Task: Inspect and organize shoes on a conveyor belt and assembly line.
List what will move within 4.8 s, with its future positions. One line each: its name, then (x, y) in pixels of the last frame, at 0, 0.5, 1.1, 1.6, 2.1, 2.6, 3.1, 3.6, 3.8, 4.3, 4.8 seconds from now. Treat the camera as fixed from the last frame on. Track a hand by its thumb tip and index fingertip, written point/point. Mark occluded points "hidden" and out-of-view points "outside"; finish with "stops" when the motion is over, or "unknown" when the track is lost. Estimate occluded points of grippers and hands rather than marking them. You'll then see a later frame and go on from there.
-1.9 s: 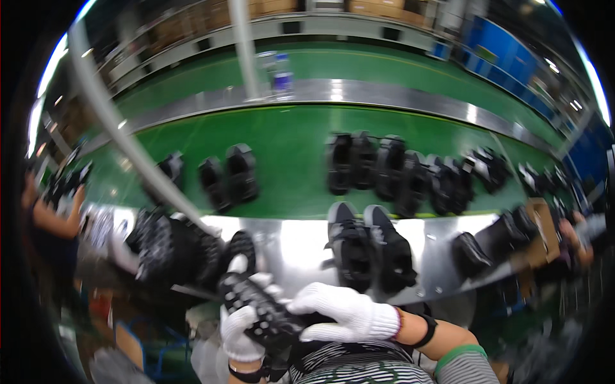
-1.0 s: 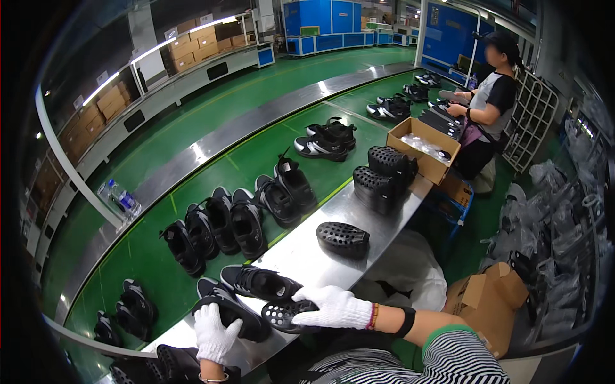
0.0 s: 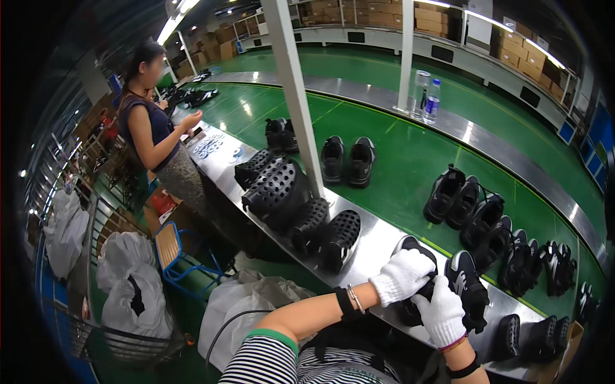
black and gray sneaker: (413, 278) (411, 273) (411, 282) (413, 285) (438, 276) (398, 161) (375, 165) stops
black and gray sneaker: (468, 288) (468, 288) (468, 288) (468, 288) (466, 285) (434, 172) (404, 174) stops
black and gray sneaker: (443, 195) (443, 195) (443, 195) (443, 195) (443, 195) (443, 195) (443, 195) (434, 180) (471, 205) (485, 232) (461, 271)
black and gray sneaker: (464, 202) (464, 202) (464, 202) (464, 202) (464, 202) (464, 202) (464, 202) (449, 211) (487, 228) (500, 251) (475, 305)
left hand: (427, 279)/(429, 271) (427, 289)/(430, 284) (393, 298)/(393, 273) (384, 306)/(392, 291) (436, 305)/(427, 274) (390, 301)/(389, 280) (408, 275)/(407, 255) (434, 208)/(431, 200) (474, 237)/(470, 230) (476, 259)/(470, 249) (441, 335)/(452, 315)
right hand: (414, 301)/(436, 282) (421, 294)/(436, 283) (431, 288)/(427, 278) (435, 292)/(435, 281) (433, 342)/(450, 316) (415, 190)/(421, 185) (417, 190)/(428, 180) (458, 227)/(460, 224) (496, 244)/(497, 237) (495, 260)/(495, 260) (513, 359)/(520, 349)

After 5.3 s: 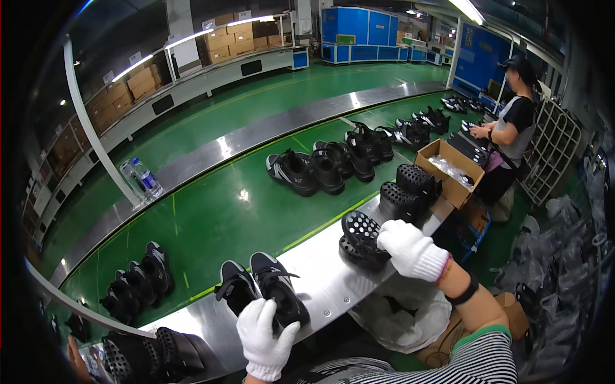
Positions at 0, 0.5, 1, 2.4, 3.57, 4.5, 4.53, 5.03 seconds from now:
black perforated shoe insert: (363, 230) (270, 322) (325, 296) hidden hidden hidden hidden hidden
left hand: (299, 328)/(273, 301) (246, 308)/(241, 295) (281, 295)/(274, 285) (286, 304)/(283, 293) (277, 309)/(276, 294) (269, 311)/(270, 296) (269, 311)/(269, 296) (274, 307)/(264, 293)
right hand: (389, 256)/(381, 247) (280, 347)/(273, 308) (334, 312)/(332, 291) (294, 306)/(293, 289) (296, 307)/(291, 299) (307, 302)/(303, 299) (309, 300)/(306, 297) (306, 309)/(303, 294)

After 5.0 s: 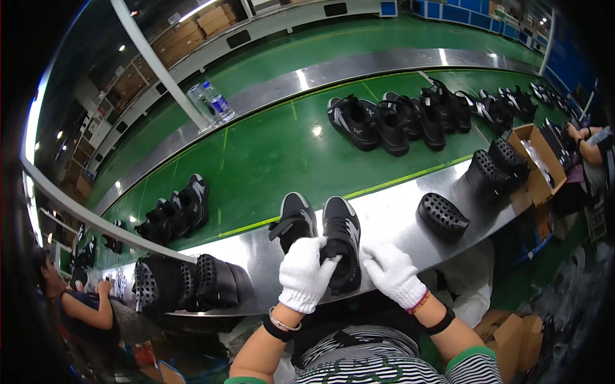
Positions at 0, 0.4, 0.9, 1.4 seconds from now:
black and gray sneaker: (341, 243) (338, 230) (305, 242) (305, 242)
black perforated shoe insert: (209, 280) (209, 280) (204, 276) (196, 304)
left hand: (333, 256)/(327, 238) (264, 294)/(241, 280) (228, 295)/(197, 289) (189, 305)/(188, 296)
right hand: (365, 265)/(367, 247) (358, 227)/(350, 210) (215, 296)/(211, 282) (232, 326)/(211, 304)

